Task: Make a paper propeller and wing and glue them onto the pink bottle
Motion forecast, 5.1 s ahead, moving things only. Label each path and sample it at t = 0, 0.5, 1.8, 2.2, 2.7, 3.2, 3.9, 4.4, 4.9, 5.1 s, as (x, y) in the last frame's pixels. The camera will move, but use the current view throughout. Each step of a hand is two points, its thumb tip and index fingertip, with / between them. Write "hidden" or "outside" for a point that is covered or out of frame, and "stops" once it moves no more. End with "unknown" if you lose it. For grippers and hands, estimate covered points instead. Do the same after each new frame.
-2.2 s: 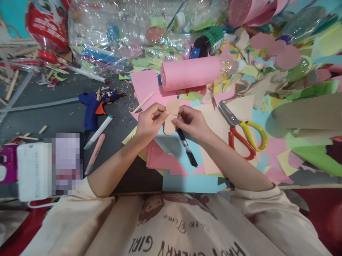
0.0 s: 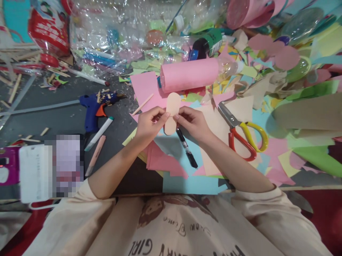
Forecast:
beige paper propeller cutouts: (172, 114) (173, 115) (176, 110) (171, 108) (170, 112) (168, 106) (169, 110) (171, 118) (172, 115) (172, 115)
left hand: (173, 113)/(164, 121) (170, 115)/(165, 124) (164, 111)/(165, 116) (175, 114)/(167, 117) (173, 111)/(161, 120) (166, 108)/(164, 109) (169, 111)/(163, 114) (171, 117)/(167, 111) (172, 118)/(167, 109) (173, 119)/(168, 109)
right hand: (173, 115)/(176, 122) (171, 117)/(174, 122) (177, 111)/(183, 118) (177, 116)/(172, 123) (172, 117)/(178, 113) (167, 123)/(177, 128) (178, 115)/(176, 123) (171, 116)/(176, 121) (174, 115)/(178, 121) (177, 111)/(182, 121)

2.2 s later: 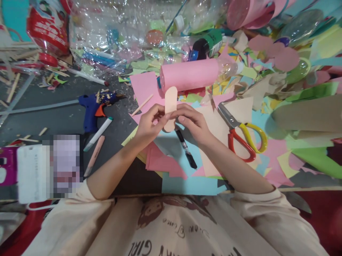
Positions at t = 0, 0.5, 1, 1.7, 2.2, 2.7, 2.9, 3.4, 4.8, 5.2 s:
beige paper propeller cutouts: (170, 109) (170, 112) (167, 106) (168, 110) (171, 118) (172, 116) stops
left hand: (174, 115)/(166, 118) (173, 111)/(161, 121) (166, 109)/(164, 110) (169, 112)/(163, 115) (170, 117)/(166, 111) (171, 118)/(167, 109) (173, 119)/(167, 110) (173, 120)/(169, 109) (170, 115)/(164, 108) (171, 116)/(166, 120)
right hand: (177, 117)/(172, 123) (172, 118)/(178, 113) (166, 123)/(176, 129) (177, 116)/(175, 123) (171, 117)/(175, 122) (173, 116)/(178, 122) (177, 112)/(182, 121) (178, 109)/(183, 120) (170, 119)/(174, 119) (172, 115)/(178, 121)

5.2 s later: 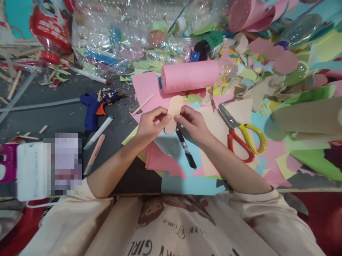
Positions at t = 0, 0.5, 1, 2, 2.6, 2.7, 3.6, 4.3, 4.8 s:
beige paper propeller cutouts: (173, 114) (173, 116) (173, 116) (172, 114) (168, 116) (168, 116) (168, 119) (174, 113) (173, 113)
left hand: (172, 116)/(167, 120) (171, 117)/(163, 123) (170, 116)/(164, 123) (171, 120)/(165, 127) (173, 121)/(171, 123) (173, 121)/(170, 123) (173, 120)/(169, 126) (162, 112)/(161, 115) (163, 111)/(164, 114)
right hand: (173, 115)/(178, 121) (173, 116)/(177, 122) (172, 118)/(178, 122) (177, 113)/(177, 119) (173, 119)/(175, 121) (172, 120)/(174, 121) (173, 118)/(176, 122) (179, 112)/(183, 117) (179, 112)/(182, 118)

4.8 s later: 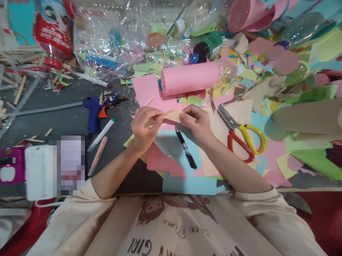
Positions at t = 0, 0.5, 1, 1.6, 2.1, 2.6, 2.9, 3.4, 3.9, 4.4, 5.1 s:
beige paper propeller cutouts: (173, 115) (172, 114) (173, 118) (176, 113) (180, 113) (183, 114) (187, 116) (185, 114) (184, 113) (186, 116) (179, 111)
left hand: (163, 114)/(164, 116) (170, 122)/(167, 124) (176, 136)/(175, 110) (179, 143)/(178, 107) (182, 144)/(183, 109) (182, 150)/(180, 107) (181, 150)/(178, 106) (181, 147)/(179, 106) (180, 147)/(179, 108) (177, 148)/(179, 104) (171, 135)/(176, 106)
right hand: (179, 114)/(182, 119) (178, 115)/(182, 120) (179, 113)/(182, 119) (181, 112)/(184, 118) (181, 111)/(184, 118) (181, 111)/(181, 116) (179, 113)/(183, 117) (178, 115)/(180, 116) (178, 117)/(178, 119) (176, 119)/(181, 117) (178, 117)/(174, 119)

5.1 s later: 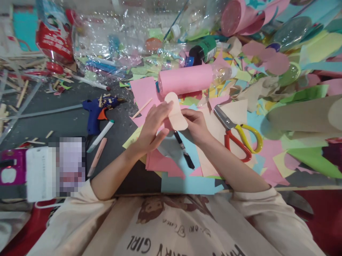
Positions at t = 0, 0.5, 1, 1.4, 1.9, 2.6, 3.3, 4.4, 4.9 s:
beige paper propeller cutouts: (176, 112) (172, 116) (171, 116) (169, 117) (169, 115) (170, 116) (170, 118) (173, 120) (170, 123)
left hand: (168, 135)/(172, 107) (166, 121)/(165, 121) (167, 120)/(163, 122) (167, 122)/(163, 123) (170, 121)/(165, 123) (169, 121)/(164, 124) (169, 123)/(165, 126) (170, 122)/(169, 124) (169, 121)/(168, 120)
right hand: (175, 117)/(172, 119) (172, 120)/(167, 124) (173, 119)/(169, 126) (169, 123)/(171, 122) stops

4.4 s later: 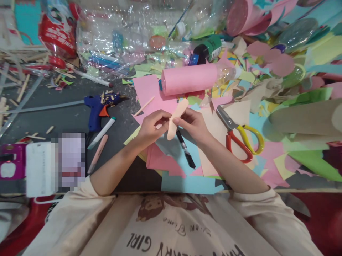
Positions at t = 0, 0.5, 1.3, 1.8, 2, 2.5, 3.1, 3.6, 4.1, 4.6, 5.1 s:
beige paper propeller cutouts: (176, 118) (173, 121) (172, 124) stops

